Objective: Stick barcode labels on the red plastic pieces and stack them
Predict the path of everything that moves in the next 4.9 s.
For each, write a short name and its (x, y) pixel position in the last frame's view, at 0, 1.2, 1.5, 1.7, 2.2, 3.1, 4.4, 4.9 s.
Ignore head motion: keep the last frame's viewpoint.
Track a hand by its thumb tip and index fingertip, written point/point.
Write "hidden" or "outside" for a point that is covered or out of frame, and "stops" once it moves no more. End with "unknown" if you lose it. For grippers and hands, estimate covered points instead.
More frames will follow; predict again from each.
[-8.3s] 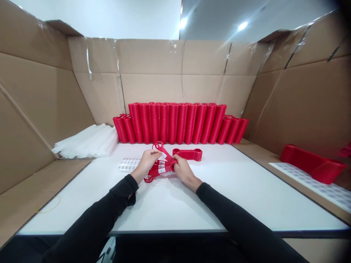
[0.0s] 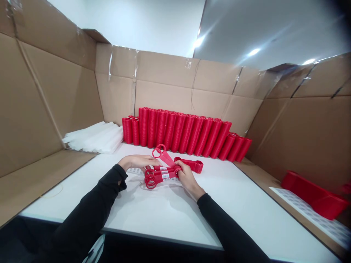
bunch of labeled red plastic pieces: (165, 173) (161, 178) (161, 177) (160, 176) (161, 174) (161, 174) (159, 177) (159, 178)
small white barcode label: hidden hidden hidden (159, 158) (167, 162) (166, 161) hidden hidden
left hand: (160, 166)/(162, 168) (150, 168)/(152, 168) (153, 163)/(151, 164) (161, 161)/(159, 163) (166, 160)/(163, 164) (168, 161)/(163, 154) (148, 165)/(149, 167) (148, 165)/(147, 167)
right hand: (179, 172)/(174, 169) (175, 178)/(171, 177) (175, 177)/(172, 177) (175, 176)/(172, 176) (175, 174)/(172, 173) (175, 174)/(171, 172) (174, 177)/(169, 175) (173, 178)/(169, 176)

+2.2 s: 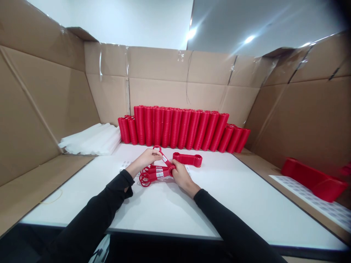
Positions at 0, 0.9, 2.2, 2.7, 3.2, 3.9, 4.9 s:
left hand: (164, 158)/(162, 161) (166, 158)/(161, 152) (147, 164)/(148, 166) (148, 164)/(146, 165) (160, 159)/(156, 161) (164, 159)/(160, 160) (143, 159)/(146, 159)

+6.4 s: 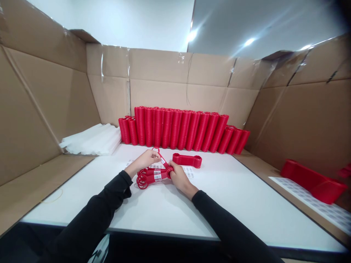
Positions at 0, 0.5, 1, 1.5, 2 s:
bunch of labeled red plastic pieces: (157, 174) (158, 174) (158, 174) (159, 175) (176, 181)
left hand: (163, 160)/(160, 163) (164, 160)/(161, 163) (163, 159)/(162, 163) (165, 161)/(161, 151) (172, 170)/(171, 169)
right hand: (173, 173)/(169, 171) (173, 173)/(169, 172) (173, 173)/(169, 171) (174, 173)/(169, 171) (193, 180)/(184, 174)

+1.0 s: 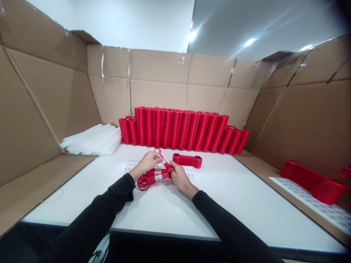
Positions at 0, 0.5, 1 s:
bunch of labeled red plastic pieces: (159, 174) (159, 175) (177, 181)
left hand: (164, 159)/(162, 163) (165, 161)/(161, 151) (172, 170)/(171, 169)
right hand: (173, 173)/(169, 172) (174, 173)/(169, 172) (194, 180)/(184, 174)

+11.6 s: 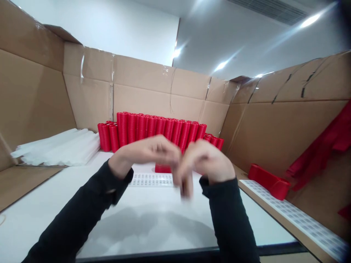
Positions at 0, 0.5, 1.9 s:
stack of unlabeled red plastic pieces: (165, 169) (167, 168) (150, 164)
left hand: (161, 142)/(162, 147) (162, 169)/(163, 167) (125, 173)/(127, 170)
right hand: (195, 167)/(170, 184) (171, 169)/(171, 168) (150, 170)/(152, 174)

